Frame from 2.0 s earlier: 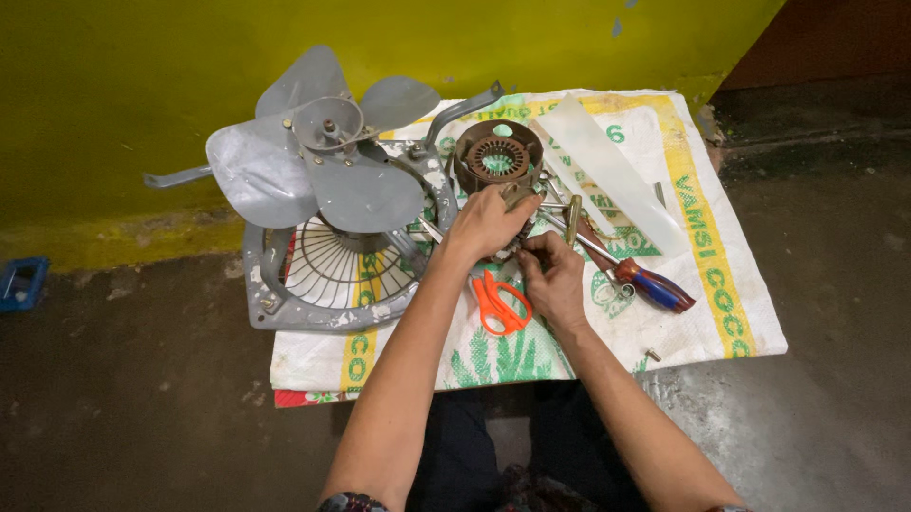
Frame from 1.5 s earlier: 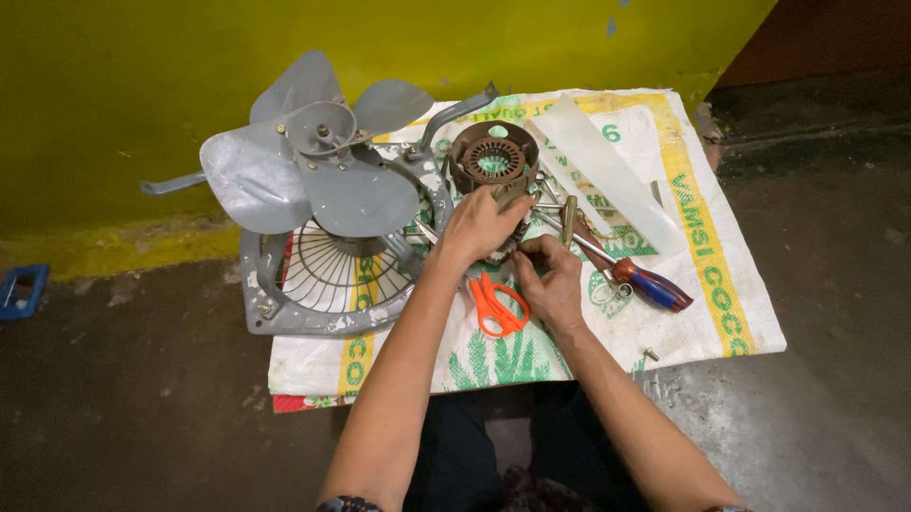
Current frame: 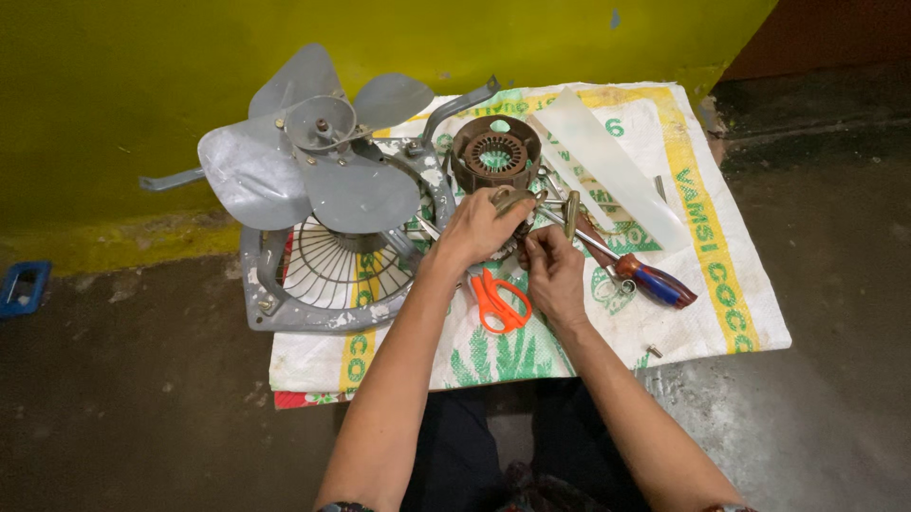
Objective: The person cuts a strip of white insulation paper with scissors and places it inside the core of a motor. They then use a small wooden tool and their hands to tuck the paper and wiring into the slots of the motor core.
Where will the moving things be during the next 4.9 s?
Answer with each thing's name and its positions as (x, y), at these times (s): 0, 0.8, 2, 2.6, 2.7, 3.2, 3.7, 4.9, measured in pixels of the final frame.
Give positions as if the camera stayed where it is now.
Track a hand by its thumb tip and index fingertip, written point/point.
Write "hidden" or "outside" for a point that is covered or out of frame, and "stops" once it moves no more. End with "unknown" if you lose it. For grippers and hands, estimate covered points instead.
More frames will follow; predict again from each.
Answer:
olive-brass pen: (571, 218) (579, 217) (575, 215) (579, 230) (580, 230) (549, 242) stops
orange-handled scissors: (481, 283) (481, 283) (481, 283) (481, 283) (481, 283) (474, 284) (481, 302) (481, 304)
left hand: (528, 204)/(519, 208) (521, 177)/(501, 189) (513, 162)/(503, 168) (480, 159)/(474, 167) (478, 173)/(473, 167) (509, 277)/(504, 275) (504, 284)/(504, 275) (505, 259)/(497, 246)
right hand: (530, 242)/(528, 245) (545, 234)/(542, 233) (543, 235)/(541, 234) (512, 263)/(533, 247) (518, 265)/(534, 254) (522, 288)/(531, 269) (521, 291)/(541, 284) (514, 271)/(523, 272)

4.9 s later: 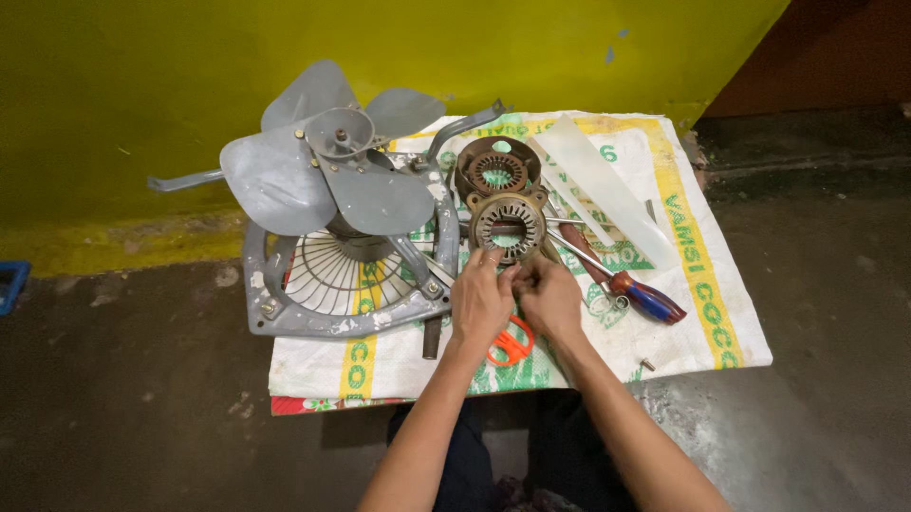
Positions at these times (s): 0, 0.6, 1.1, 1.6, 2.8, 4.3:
left hand: (507, 265)/(500, 252) (516, 258)/(518, 256) (515, 270)/(512, 266) (513, 267)/(512, 267) (514, 263)/(507, 260) (527, 244)/(521, 253)
right hand: (514, 278)/(523, 279) (523, 265)/(521, 261) (520, 270)/(517, 269) (519, 271)/(518, 269) (529, 258)/(526, 265) (524, 260)/(526, 263)

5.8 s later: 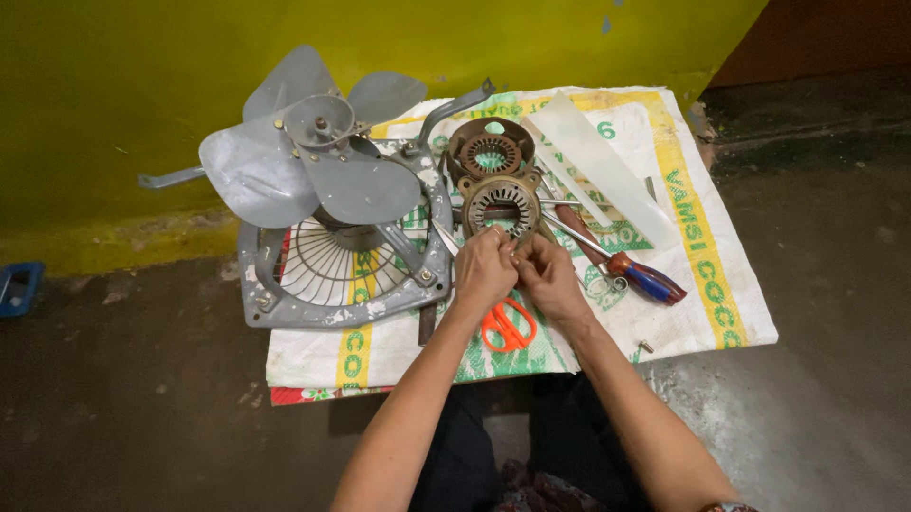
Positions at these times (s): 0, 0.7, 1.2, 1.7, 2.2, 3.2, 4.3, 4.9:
olive-brass pen: (545, 233) (549, 241) (583, 240) (600, 225) (580, 228) stops
left hand: (508, 244)/(502, 245) (534, 267)/(532, 261) (532, 301)/(529, 295) (541, 302)/(524, 275) (536, 297)/(530, 272) (540, 297)/(529, 279) stops
right hand: (514, 261)/(516, 262) (559, 269)/(567, 250) (564, 250)/(563, 228) (570, 232)/(577, 213) (549, 250)/(560, 212) stops

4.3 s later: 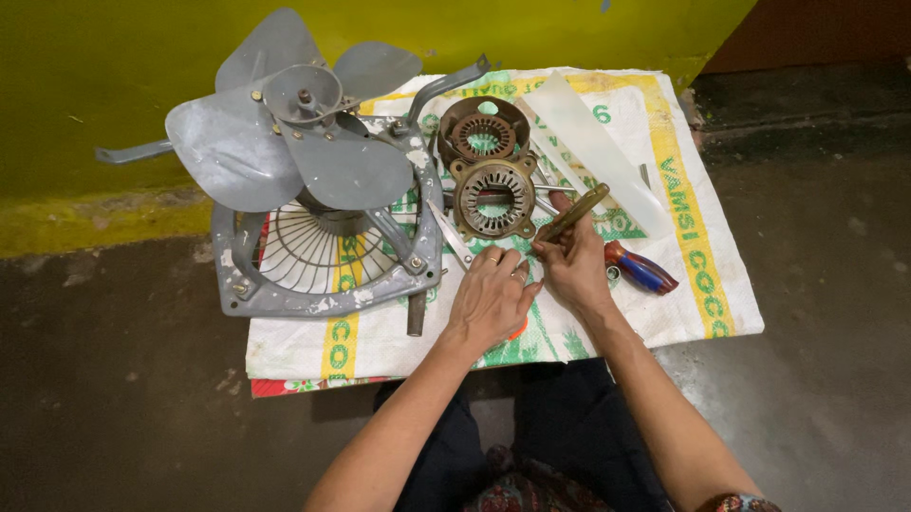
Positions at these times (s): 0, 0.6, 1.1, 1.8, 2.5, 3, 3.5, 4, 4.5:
olive-brass pen: (572, 215) (576, 215) (581, 228) (583, 261) (577, 268) (570, 273) stops
left hand: (537, 287)/(522, 274) (538, 285)/(526, 269) (543, 285)/(524, 261) (540, 284)/(521, 266) (539, 285)/(520, 245) stops
right hand: (542, 245)/(556, 195) (542, 242)/(560, 197) (541, 239)/(550, 230) (540, 254)/(546, 254) (541, 260)/(545, 259) stops

